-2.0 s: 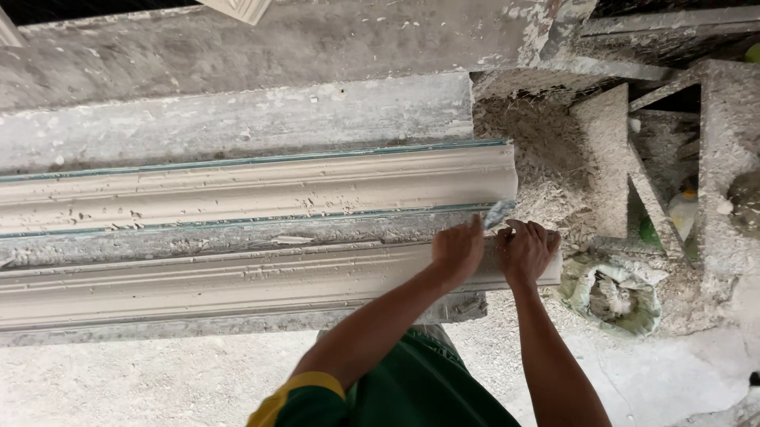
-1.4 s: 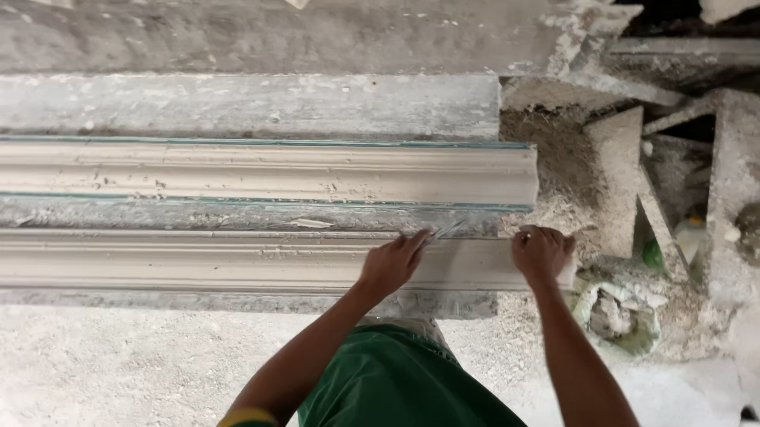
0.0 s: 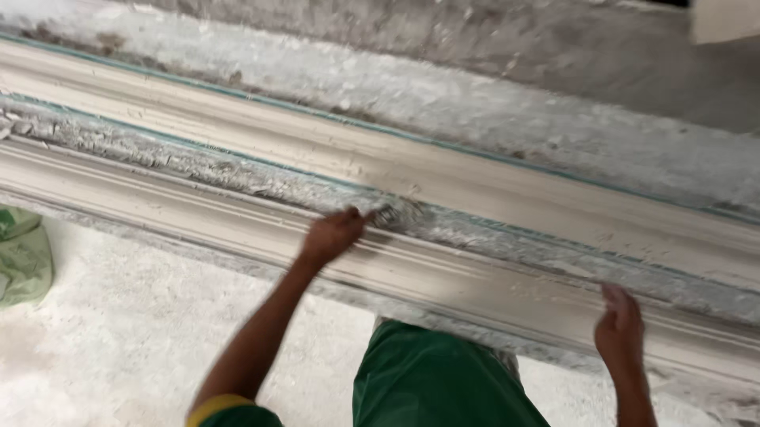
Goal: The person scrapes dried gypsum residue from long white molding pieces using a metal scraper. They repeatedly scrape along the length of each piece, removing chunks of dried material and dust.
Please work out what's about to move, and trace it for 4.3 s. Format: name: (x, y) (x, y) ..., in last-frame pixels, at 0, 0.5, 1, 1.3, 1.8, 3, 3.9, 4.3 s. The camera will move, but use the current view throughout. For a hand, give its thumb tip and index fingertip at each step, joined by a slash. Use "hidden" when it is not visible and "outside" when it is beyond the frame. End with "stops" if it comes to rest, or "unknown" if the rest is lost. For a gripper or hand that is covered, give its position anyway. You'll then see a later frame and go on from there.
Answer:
metal scraper: (378, 215) (316, 189) (339, 190) (420, 206) (426, 202) (626, 259) (725, 293) (714, 295)
left hand: (355, 224)/(376, 210) (286, 183)/(315, 178) (320, 185)/(341, 183) (392, 192)/(407, 195) (400, 191)/(414, 195) (617, 249)/(581, 248) (701, 284)/(705, 281) (697, 288)/(717, 294)
right hand: (612, 306)/(608, 283) (536, 278)/(556, 257) (538, 281)/(557, 259) (540, 277)/(556, 258) (540, 273)/(559, 251) outside (759, 330)/(753, 322) (742, 336)/(733, 329)

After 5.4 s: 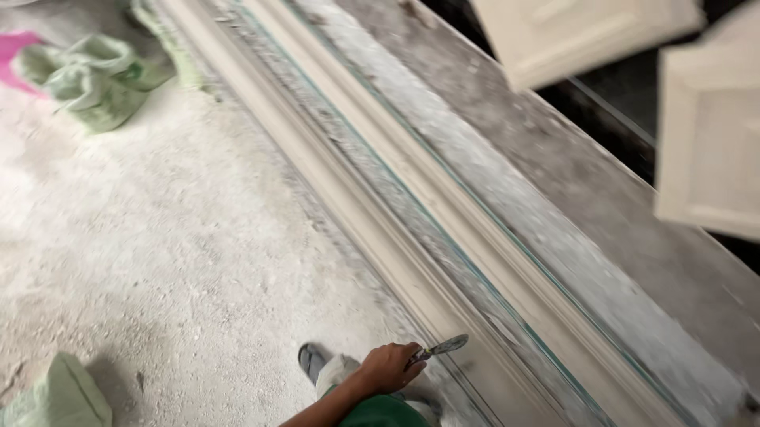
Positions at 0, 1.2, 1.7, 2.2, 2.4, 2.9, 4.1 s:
metal scraper: (437, 349) (181, 199) (181, 130) (218, 47) (222, 40) (211, 31) (213, 21)
left hand: (424, 367)/(418, 360) (173, 206)/(186, 219) (175, 124)/(185, 139) (198, 40)/(199, 32) (215, 46)/(222, 28) (205, 44)/(213, 36) (206, 32)/(208, 24)
right hand: (576, 371)/(575, 374) (267, 184)/(276, 194) (203, 135)/(213, 139) (212, 59)/(226, 51) (219, 45)/(228, 36) (207, 35)/(214, 31) (207, 21)/(213, 31)

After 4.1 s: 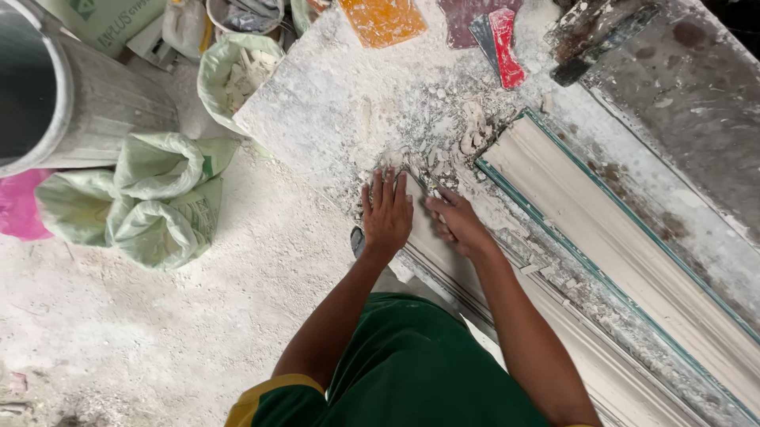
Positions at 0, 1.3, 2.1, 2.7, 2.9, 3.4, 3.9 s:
metal scraper: (430, 190) (448, 206) (486, 245) (446, 219) (540, 300) (439, 196) hidden
left hand: (408, 199)/(399, 172) (424, 201)/(438, 194) (465, 244)/(475, 246) (431, 219)/(441, 207) (528, 296)/(537, 307) (431, 195)/(435, 178) (596, 348)/(585, 340)
right hand: (433, 204)/(429, 204) (542, 354)/(592, 378) (537, 348)/(586, 379) (526, 345)/(570, 374) (531, 345)/(576, 374) (529, 344)/(576, 374) (551, 366)/(576, 371)

